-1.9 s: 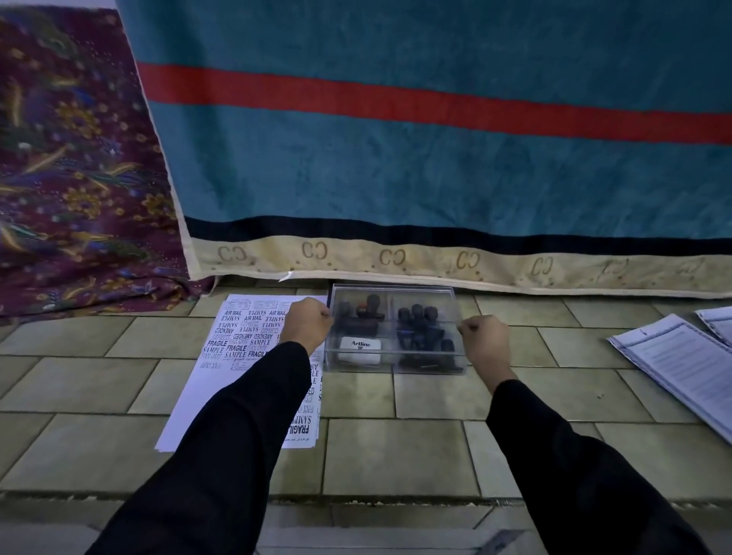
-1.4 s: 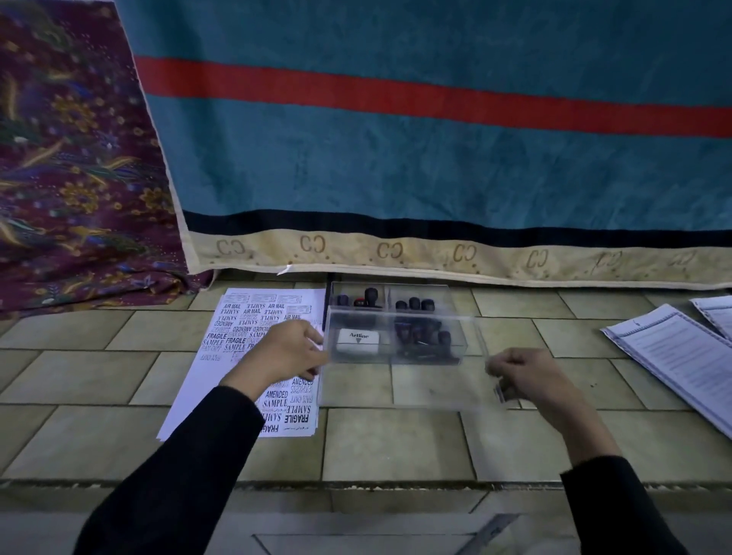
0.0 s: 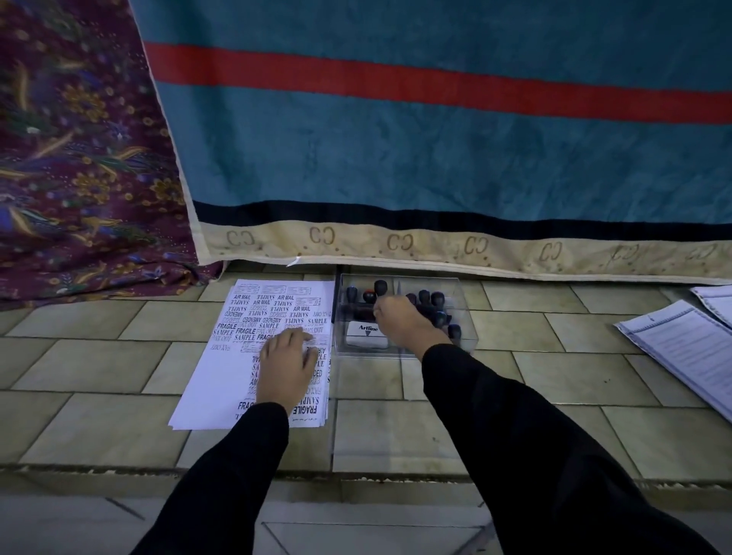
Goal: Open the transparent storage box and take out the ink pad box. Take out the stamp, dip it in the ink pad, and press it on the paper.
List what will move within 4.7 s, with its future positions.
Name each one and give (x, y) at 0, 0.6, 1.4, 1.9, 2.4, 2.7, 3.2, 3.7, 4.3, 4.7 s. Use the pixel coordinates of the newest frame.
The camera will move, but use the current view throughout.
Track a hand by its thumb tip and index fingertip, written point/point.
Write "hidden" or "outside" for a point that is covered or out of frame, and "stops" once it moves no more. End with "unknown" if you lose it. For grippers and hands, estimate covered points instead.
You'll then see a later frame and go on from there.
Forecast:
Artline ink pad box: (366, 334) (362, 329) (361, 392) (358, 390) (359, 386) (361, 387) stops
left hand: (312, 347)/(310, 339) (313, 347)/(311, 337) (359, 410)/(355, 368) (359, 414)/(351, 369) (359, 411)/(339, 341) (360, 414)/(340, 337) (359, 414)/(343, 341) (361, 415)/(346, 345) stops
right hand: (384, 310)/(381, 314) (366, 320)/(364, 313) (356, 393)/(358, 366) (359, 399)/(362, 373) (373, 347)/(375, 337) (381, 353)/(380, 341) (395, 330)/(387, 329) (370, 289)/(365, 285) (375, 289)/(370, 286) (376, 287)/(373, 282)

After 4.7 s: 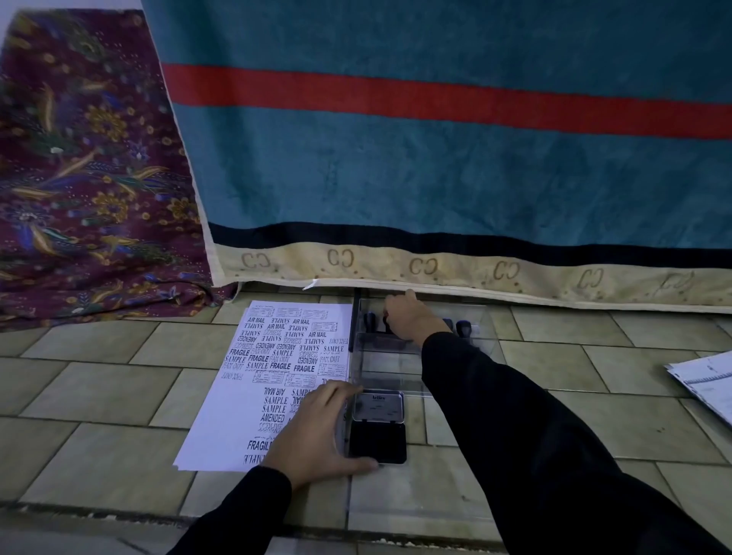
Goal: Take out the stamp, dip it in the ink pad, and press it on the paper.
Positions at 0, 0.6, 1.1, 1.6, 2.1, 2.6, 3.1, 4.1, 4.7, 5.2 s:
red-topped stamp: (387, 330) (396, 319) (392, 318) (383, 424) (376, 435) (375, 438) (376, 438) (299, 391) (242, 376) (237, 383)
left hand: (381, 464)/(365, 382) (380, 465)/(366, 385) (379, 464)/(365, 386) (381, 465)/(364, 393) (380, 465)/(364, 393) (378, 466)/(364, 392) (342, 405)/(358, 395) (212, 389)/(218, 371) stops
right hand: (397, 314)/(394, 308) (391, 309)/(393, 305) (389, 312)/(396, 302) (378, 418)/(378, 396) (369, 430)/(367, 404) (368, 431)/(368, 408) (369, 432)/(373, 414) (293, 385)/(297, 363) (241, 372)/(246, 356) (235, 379)/(241, 366)

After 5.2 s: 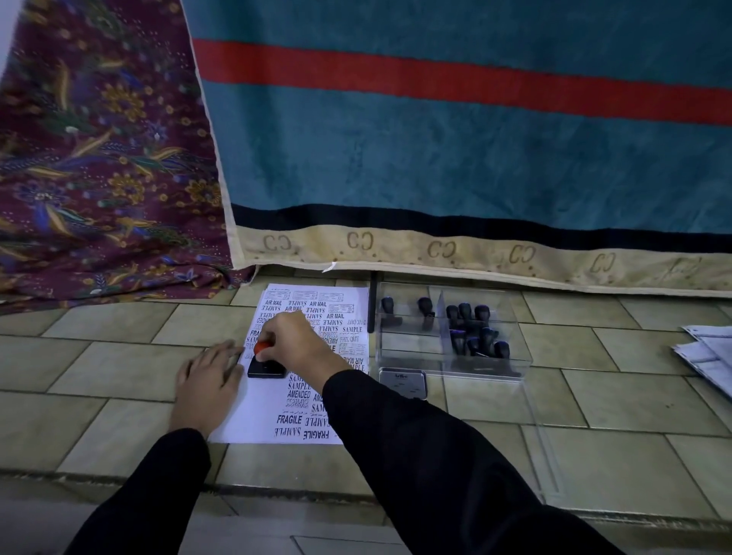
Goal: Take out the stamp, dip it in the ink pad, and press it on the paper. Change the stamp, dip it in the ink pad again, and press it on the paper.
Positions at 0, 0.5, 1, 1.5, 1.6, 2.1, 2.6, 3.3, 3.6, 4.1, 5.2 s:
red-topped stamp: (265, 359) (264, 360) (311, 312) (415, 342) (414, 342) (411, 351) stops
light-blue-topped stamp: (389, 310) (389, 310) (389, 310) (389, 310) (389, 310) (389, 310) (388, 311) (407, 295) (409, 385) (402, 413) (279, 362)
left hand: (236, 368)/(242, 349) (235, 366)/(238, 353) (231, 363)/(239, 352) (219, 353)/(233, 339) (220, 349)/(229, 340) (376, 363)/(364, 332) (388, 343)/(382, 329) (390, 361)/(380, 331) (398, 430)/(379, 356) (398, 436)/(382, 369) (229, 370)/(233, 359)
right hand: (262, 356)/(266, 345) (269, 352)/(269, 342) (312, 307)/(313, 295) (414, 329)/(414, 326) (411, 326)/(412, 325) (412, 296)/(407, 301) (387, 300)/(390, 301) (409, 290)/(411, 279) (407, 383)/(404, 360) (397, 414)/(396, 397) (282, 358)/(282, 349)

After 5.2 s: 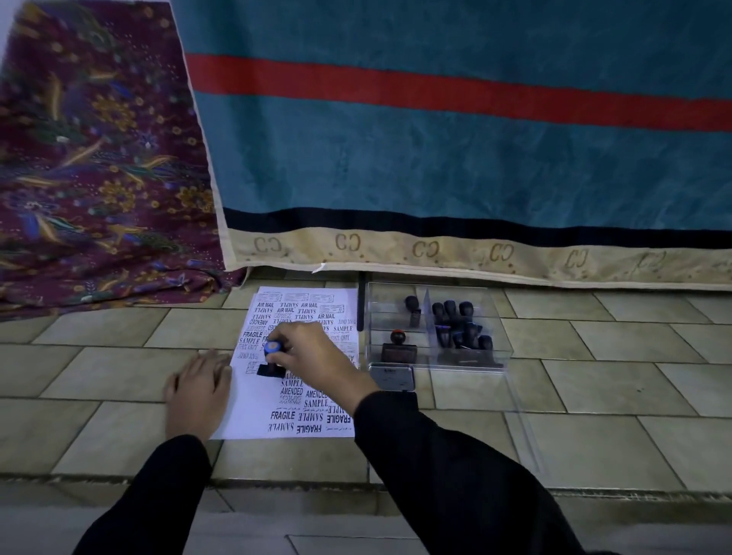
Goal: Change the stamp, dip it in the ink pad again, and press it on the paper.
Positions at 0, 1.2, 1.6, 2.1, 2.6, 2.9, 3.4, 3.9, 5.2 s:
light-blue-topped stamp: (272, 358) (261, 370) (290, 332) (392, 320) (380, 333) (376, 339) stops
purple-topped stamp: (413, 308) (413, 308) (413, 308) (413, 308) (413, 308) (413, 308) (411, 301) (410, 295) (393, 401)
left hand: (222, 370)/(226, 360) (226, 373)/(229, 362) (223, 369)/(227, 358) (316, 346)/(314, 330) (345, 362)/(350, 344) (345, 361)/(350, 346) (348, 362)/(350, 346) (341, 355)/(344, 337) (387, 426)/(372, 367)
right hand: (275, 355)/(275, 346) (269, 364)/(267, 363) (294, 331)/(292, 323) (390, 312)/(394, 307) (394, 316)/(381, 318) (418, 293)/(408, 286) (417, 299)/(410, 291) (414, 290)/(408, 273) (387, 398)/(389, 384)

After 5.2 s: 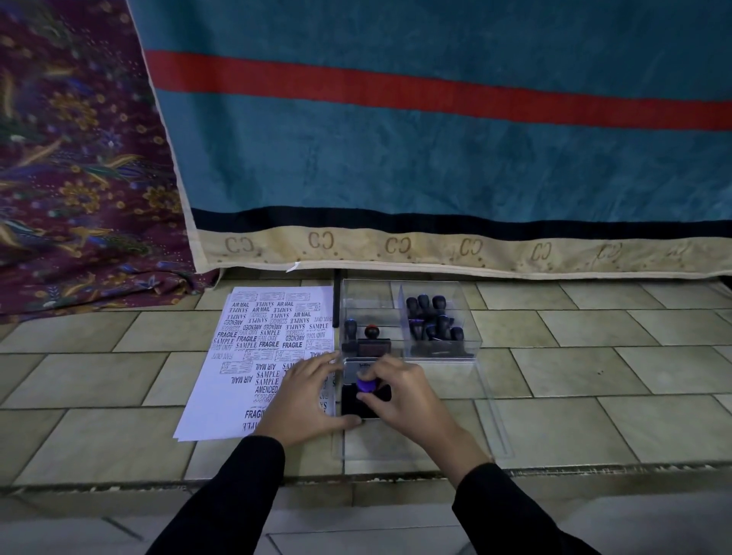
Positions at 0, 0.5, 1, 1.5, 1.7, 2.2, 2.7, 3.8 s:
purple-topped stamp: (366, 394) (367, 393) (249, 370) (237, 373) (236, 376) (233, 381) (364, 296) (392, 330)
left hand: (361, 419)/(347, 362) (276, 337)/(294, 325) (202, 373)/(206, 357) stops
right hand: (360, 391)/(362, 377) (360, 394)/(364, 380) (249, 369)/(247, 350) (239, 370)/(234, 353) (238, 374)/(233, 358) (240, 383)/(231, 371) (367, 291)/(366, 274) (430, 299)/(421, 301)

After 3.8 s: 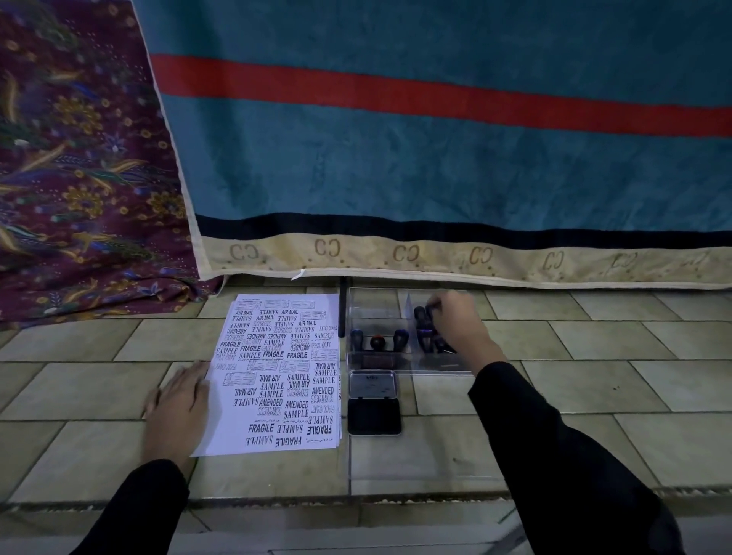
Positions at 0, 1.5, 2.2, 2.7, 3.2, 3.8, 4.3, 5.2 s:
indigo-topped stamp with white label: (421, 316) (422, 308) (384, 388) (370, 404) (371, 409) (280, 382) (237, 395) (232, 403)
left hand: (201, 383)/(207, 364) (326, 373)/(334, 354) (372, 436)/(353, 365) (372, 438)/(354, 366) (319, 362)/(333, 352) (195, 389)/(202, 374) stops
right hand: (440, 310)/(430, 311) (425, 304)/(421, 301) (378, 392)/(376, 367) (363, 400)/(366, 387) (366, 409)/(368, 392) (281, 377)/(280, 359) (236, 391)/(235, 379) (240, 402)/(238, 393)

